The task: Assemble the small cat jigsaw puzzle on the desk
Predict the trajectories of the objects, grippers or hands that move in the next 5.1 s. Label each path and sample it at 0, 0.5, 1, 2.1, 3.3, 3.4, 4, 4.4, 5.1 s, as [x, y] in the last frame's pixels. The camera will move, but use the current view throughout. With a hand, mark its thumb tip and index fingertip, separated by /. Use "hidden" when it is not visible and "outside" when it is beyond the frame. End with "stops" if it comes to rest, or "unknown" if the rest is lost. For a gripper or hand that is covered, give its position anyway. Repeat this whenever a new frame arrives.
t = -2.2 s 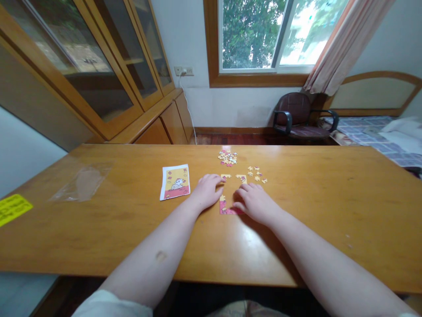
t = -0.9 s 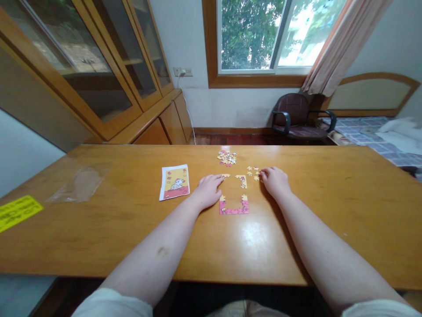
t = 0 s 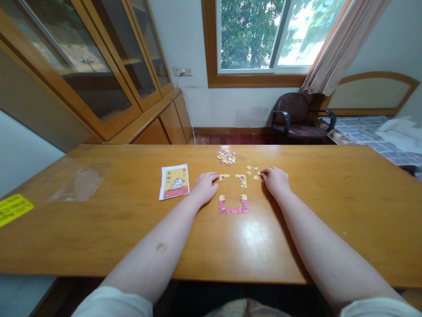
yellow puzzle piece: [256, 177] hidden hidden [252, 178] [234, 190] [230, 189] [224, 190] stops
left hand: [214, 183]/[220, 177] [215, 183]/[220, 177] [217, 182]/[220, 177] [217, 182]/[220, 177] [225, 192]/[232, 191] [224, 190]/[229, 190] [221, 182]/[222, 184] [219, 181]/[222, 183] [217, 181]/[220, 182]
right hand: [262, 174]/[261, 175] [254, 173]/[253, 169] [257, 176]/[251, 177] [254, 178]/[253, 179] [257, 173]/[256, 171] [259, 172]/[259, 168] [257, 172]/[258, 172] [259, 172]/[259, 172] [257, 172]/[255, 173]

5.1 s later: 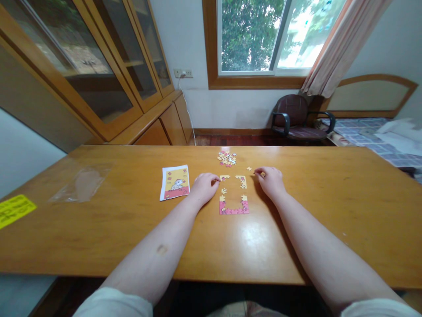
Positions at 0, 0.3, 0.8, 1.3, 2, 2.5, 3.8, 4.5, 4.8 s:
yellow puzzle piece: [252, 174] [233, 190] [231, 190] [225, 185] stops
yellow puzzle piece: hidden [263, 177] [263, 177] [263, 177] [263, 177] [263, 177] [260, 176] [248, 187] [243, 191]
left hand: [217, 182]/[221, 183] [223, 188]/[226, 188] [219, 184]/[221, 180] [220, 183]/[223, 180] [223, 182]/[226, 178] [219, 187]/[225, 188] [216, 184]/[223, 179] [236, 203]/[242, 203] [243, 214]/[248, 213]
right hand: [257, 174]/[255, 174] [236, 189]/[235, 189] [233, 195]/[232, 193] [231, 197]/[228, 185] [257, 174]/[256, 175] [269, 176]/[266, 175] [262, 176]/[260, 174] [251, 186]/[250, 186] [246, 191]/[245, 191]

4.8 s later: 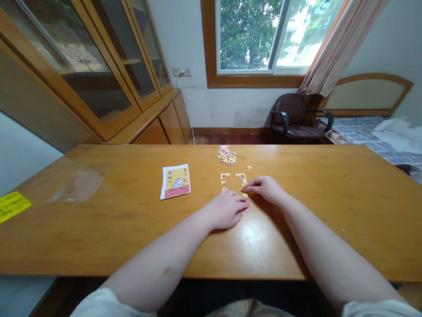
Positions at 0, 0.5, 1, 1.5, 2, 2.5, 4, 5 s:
left hand: [244, 212]/[249, 211] [241, 212]/[248, 209] [241, 213]/[247, 210] [241, 213]/[249, 208] [239, 204]/[245, 203] [231, 192]/[235, 193] [218, 178]/[223, 178] [218, 177]/[222, 177]
right hand: [247, 189]/[245, 190] [246, 191]/[243, 192] [247, 191]/[244, 192] [247, 192]/[244, 194] [278, 175]/[273, 173] [263, 178]/[260, 177] [268, 173]/[261, 172] [261, 178]/[259, 175]

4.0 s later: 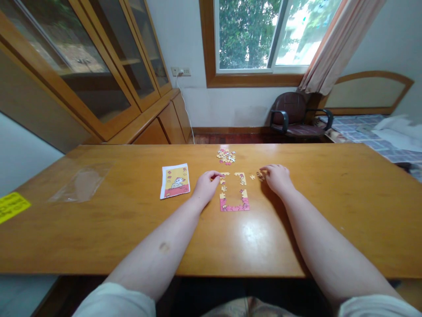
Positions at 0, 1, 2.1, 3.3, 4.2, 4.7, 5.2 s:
yellow puzzle piece: [260, 174] [260, 175] [258, 176] [261, 176] [243, 179] [223, 179] [223, 180]
left hand: [217, 178]/[222, 178] [217, 177]/[221, 177] [219, 183]/[222, 182] [219, 190]/[219, 193] [219, 185]/[222, 182] [216, 183]/[218, 183] [219, 185]/[221, 181]
right hand: [267, 172]/[260, 171] [260, 177]/[259, 174] [258, 177]/[256, 174] [264, 179]/[261, 179] [247, 180]/[244, 180] [225, 183]/[226, 181] [227, 182]/[228, 181]

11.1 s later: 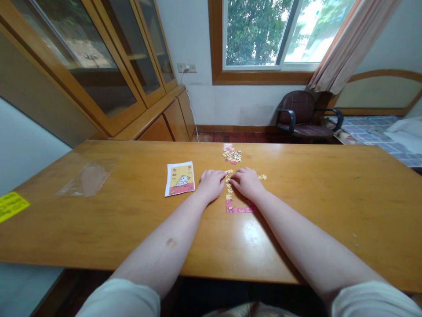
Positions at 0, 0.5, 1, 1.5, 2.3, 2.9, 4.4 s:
right hand: [230, 180]/[232, 179] [230, 180]/[230, 181] [230, 182]/[229, 182] [231, 180]/[230, 180] [230, 186]/[228, 186] [231, 182]/[230, 184] [230, 189]/[230, 189]

